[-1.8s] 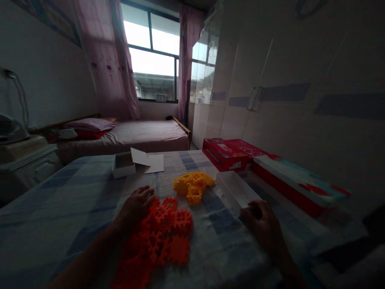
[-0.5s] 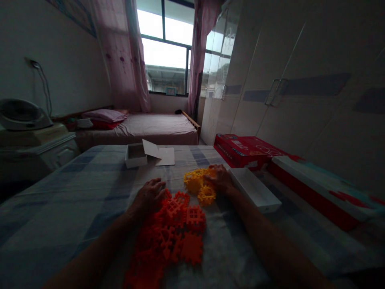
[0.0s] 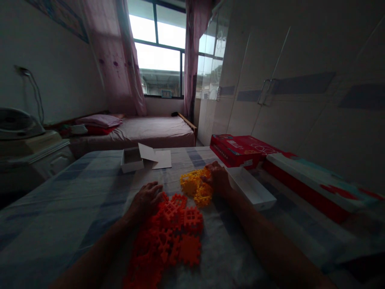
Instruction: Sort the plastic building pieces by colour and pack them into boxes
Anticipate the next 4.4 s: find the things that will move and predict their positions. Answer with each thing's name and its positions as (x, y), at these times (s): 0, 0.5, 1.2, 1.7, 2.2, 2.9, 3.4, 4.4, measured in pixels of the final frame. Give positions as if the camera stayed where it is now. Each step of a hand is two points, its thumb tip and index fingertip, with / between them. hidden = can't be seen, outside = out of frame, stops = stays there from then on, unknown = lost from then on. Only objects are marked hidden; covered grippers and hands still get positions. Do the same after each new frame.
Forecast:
bunch of yellow building pieces: (209, 173) (226, 160) (248, 188) stops
right hand: (202, 177)/(206, 168) (221, 157)/(228, 154) (250, 176)/(246, 176) (254, 188)/(251, 185) (254, 183)/(249, 179) (216, 182)/(213, 177) (206, 187)/(205, 188) (206, 200)/(202, 191)

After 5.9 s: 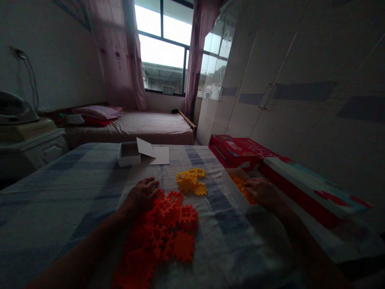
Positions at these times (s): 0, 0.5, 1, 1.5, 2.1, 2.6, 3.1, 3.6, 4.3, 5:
bunch of yellow building pieces: (188, 185) (188, 185) (192, 185) (188, 184) (184, 180) (187, 177) (238, 176) (237, 178) (240, 181) hidden
right hand: (246, 187)/(242, 188) (201, 188)/(199, 183) (201, 184)/(202, 185) (190, 188)/(187, 181) (188, 181)/(187, 178) (191, 181)/(188, 172) (242, 171)/(241, 165) (242, 183)/(238, 179) (257, 192)/(253, 190) (244, 176)/(241, 178)

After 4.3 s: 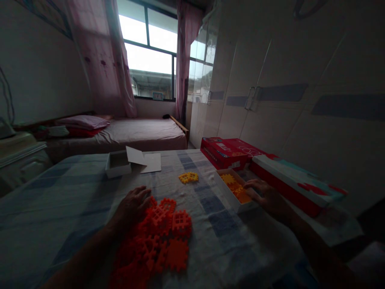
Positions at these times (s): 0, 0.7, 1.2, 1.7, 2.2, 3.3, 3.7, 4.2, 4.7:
bunch of yellow building pieces: (189, 177) (189, 177) (189, 177) (187, 177) (184, 177) (235, 187) (235, 187) hidden hidden
right hand: (246, 190)/(243, 189) (234, 176)/(232, 178) (222, 173)/(217, 171) (188, 181)/(190, 172) (182, 181)/(184, 173) (242, 192)/(241, 184) (241, 189)/(239, 186) (225, 175)/(222, 169) (155, 177)/(154, 167)

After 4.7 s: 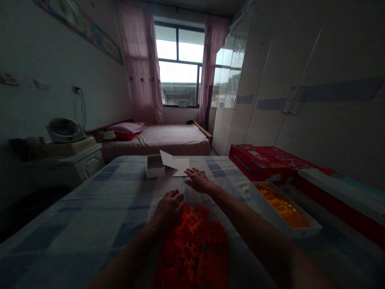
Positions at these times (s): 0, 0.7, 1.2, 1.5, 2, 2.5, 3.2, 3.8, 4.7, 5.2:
long white cardboard box: (284, 209) (284, 209) (284, 209) (284, 209) (284, 209) (284, 209) (282, 211) (326, 216) (327, 212) (327, 212)
long white printed box lid: (182, 166) (204, 175) (207, 173) (207, 174) (236, 166) (278, 202) (277, 202) (325, 208) (328, 204) (328, 204)
left hand: (182, 202)/(184, 196) (182, 202)/(183, 196) (182, 202)/(183, 196) (182, 202)/(183, 196) (182, 202)/(183, 196) (182, 203)/(183, 198) (181, 203)/(183, 200) (179, 204)/(182, 202) (182, 202)/(183, 197) (168, 178)/(168, 173)
right hand: (186, 182)/(184, 172) (204, 179)/(210, 175) (196, 182)/(205, 176) (196, 182)/(206, 177) (256, 171)/(250, 160) (307, 207)/(299, 198) (277, 219)/(282, 196) (330, 223)/(330, 203) unknown

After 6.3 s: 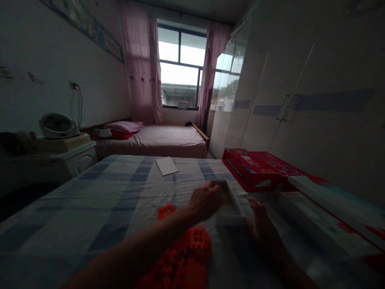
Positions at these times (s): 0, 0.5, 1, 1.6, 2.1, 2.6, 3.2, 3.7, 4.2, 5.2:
small white printed box lid: (167, 166) (166, 163) (163, 162) (158, 173) (159, 178) (161, 179) (162, 178) (162, 178) (162, 180) hidden
bunch of orange building pieces: hidden hidden hidden hidden hidden hidden (182, 222) (183, 207) (222, 192) (223, 203)
bunch of orange building pieces: hidden hidden hidden hidden hidden hidden hidden hidden (195, 220) (180, 218)
left hand: (220, 197)/(217, 192) (178, 168)/(163, 164) (174, 165)/(169, 163) (149, 182)/(153, 179) (151, 184)/(155, 182) (154, 184)/(158, 184) stops
right hand: (249, 217)/(248, 198) (249, 218)/(247, 200) (249, 219)/(246, 200) (243, 221)/(238, 217) outside/(141, 271) (164, 266)/(157, 249) (168, 259)/(158, 251) (193, 215)/(180, 208) (225, 195)/(223, 185) (187, 222)/(180, 202)

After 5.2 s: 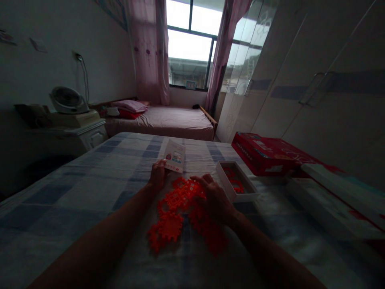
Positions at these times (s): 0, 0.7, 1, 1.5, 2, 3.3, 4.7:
bunch of orange building pieces: (194, 191) (243, 167) (236, 179) stops
bunch of orange building pieces: (209, 230) (209, 230) (209, 230) (209, 230) (205, 223) (235, 179) (240, 181)
right hand: (198, 195)/(192, 178) (237, 167)/(243, 155) (244, 168)/(243, 163) (214, 189)/(211, 182) (200, 202)/(198, 193) (233, 171)/(237, 164) unknown

